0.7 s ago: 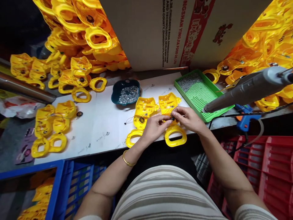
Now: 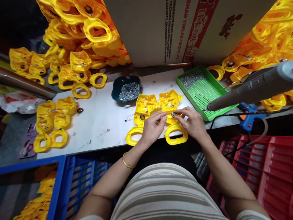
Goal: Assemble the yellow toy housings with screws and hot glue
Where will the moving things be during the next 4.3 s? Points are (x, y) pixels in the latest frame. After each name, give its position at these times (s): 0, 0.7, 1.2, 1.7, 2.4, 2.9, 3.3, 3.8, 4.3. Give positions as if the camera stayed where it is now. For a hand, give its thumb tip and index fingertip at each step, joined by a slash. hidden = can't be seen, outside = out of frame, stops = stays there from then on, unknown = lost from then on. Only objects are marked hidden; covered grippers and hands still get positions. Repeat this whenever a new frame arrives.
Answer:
left hand: (167, 117)/(168, 114) (167, 120)/(166, 107) (167, 117)/(168, 106) (167, 120)/(165, 106) (172, 122)/(169, 123) (177, 125)/(176, 120) (173, 148)/(174, 136) (175, 151)/(173, 141) (176, 149)/(172, 139)
right hand: (175, 116)/(174, 113) (170, 116)/(169, 114) (171, 118)/(170, 115) (175, 118)/(171, 113) (172, 128)/(172, 123) (177, 123)/(175, 122) (177, 123)/(175, 122) (175, 127)/(175, 125) unknown

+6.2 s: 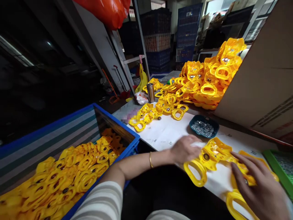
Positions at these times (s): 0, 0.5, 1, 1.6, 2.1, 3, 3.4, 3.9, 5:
bunch of yellow toy housings: (172, 105) (172, 103) (170, 101) (174, 98) (174, 97) (175, 96) (174, 93) stops
left hand: (199, 152)/(198, 149) (165, 111)/(166, 108) (163, 103)/(165, 101) (165, 99)/(169, 92) (167, 97)/(169, 91) (169, 98)/(170, 89) (179, 98)/(177, 90) (194, 116)/(194, 111) (201, 152)/(203, 146)
right hand: (224, 158)/(222, 147) (177, 111)/(179, 105) (175, 99)/(178, 93) (177, 93)/(180, 91) unknown

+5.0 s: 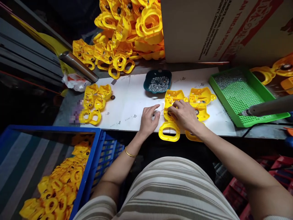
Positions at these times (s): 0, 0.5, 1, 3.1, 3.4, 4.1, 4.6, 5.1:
left hand: (159, 112)/(160, 106) (170, 112)/(171, 111) (170, 106)/(170, 107) (170, 117)/(166, 99) (167, 117)/(159, 101) (173, 120)/(172, 119) (169, 128)/(165, 122) (170, 132)/(167, 128)
right hand: (171, 112)/(169, 110) (174, 109)/(172, 107) (175, 111)/(174, 106) (175, 118)/(174, 118) (174, 118)/(173, 115) (168, 123)/(168, 124) (176, 120)/(175, 119) (173, 122)/(172, 122)

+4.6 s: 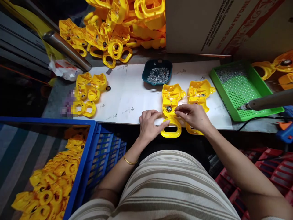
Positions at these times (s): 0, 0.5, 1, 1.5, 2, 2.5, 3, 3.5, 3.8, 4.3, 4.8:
left hand: (168, 121)/(163, 115) (169, 126)/(166, 121) (167, 124)/(166, 120) (167, 117)/(161, 111) (171, 103)/(171, 103) (166, 99)/(171, 93) (168, 97)/(170, 97) (166, 97)/(168, 95) (157, 95)/(154, 85) (169, 100)/(172, 93) (170, 99)/(172, 94)
right hand: (176, 112)/(174, 112) (172, 115)/(171, 115) (174, 125)/(169, 117) (175, 103)/(175, 101) (172, 101)/(170, 98) (173, 97)/(171, 98) (172, 100)/(172, 100) (174, 100)/(174, 101) (174, 98)/(175, 100) stops

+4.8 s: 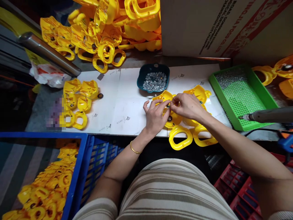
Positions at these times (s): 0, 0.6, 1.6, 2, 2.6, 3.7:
yellow toy housing with ring handle: (172, 119) (168, 122) (166, 120) (165, 120) (168, 120) (173, 121)
grey electric screwdriver: (273, 115) (273, 115) (273, 115) (273, 115) (273, 115) outside
left hand: (169, 109)/(170, 102) (167, 108)/(169, 105) (168, 109)/(169, 108) (170, 109)/(168, 108) (168, 107)/(167, 107) (168, 105)/(167, 105)
right hand: (172, 105)/(173, 108) (173, 111)/(173, 113) (171, 109)/(172, 110) (184, 102)/(179, 100) outside outside

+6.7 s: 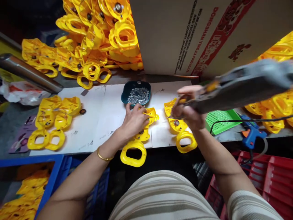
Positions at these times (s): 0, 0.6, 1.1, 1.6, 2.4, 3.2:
yellow toy housing with ring handle: (179, 125) (181, 128) (183, 133) stops
grey electric screwdriver: hidden (253, 102) (253, 121) (257, 125) (263, 114) (283, 88)
left hand: (148, 119)/(148, 120) (180, 119)/(183, 113) (186, 122)/(187, 119) (186, 121)/(184, 119) (186, 121)/(184, 119) (188, 120)/(183, 120)

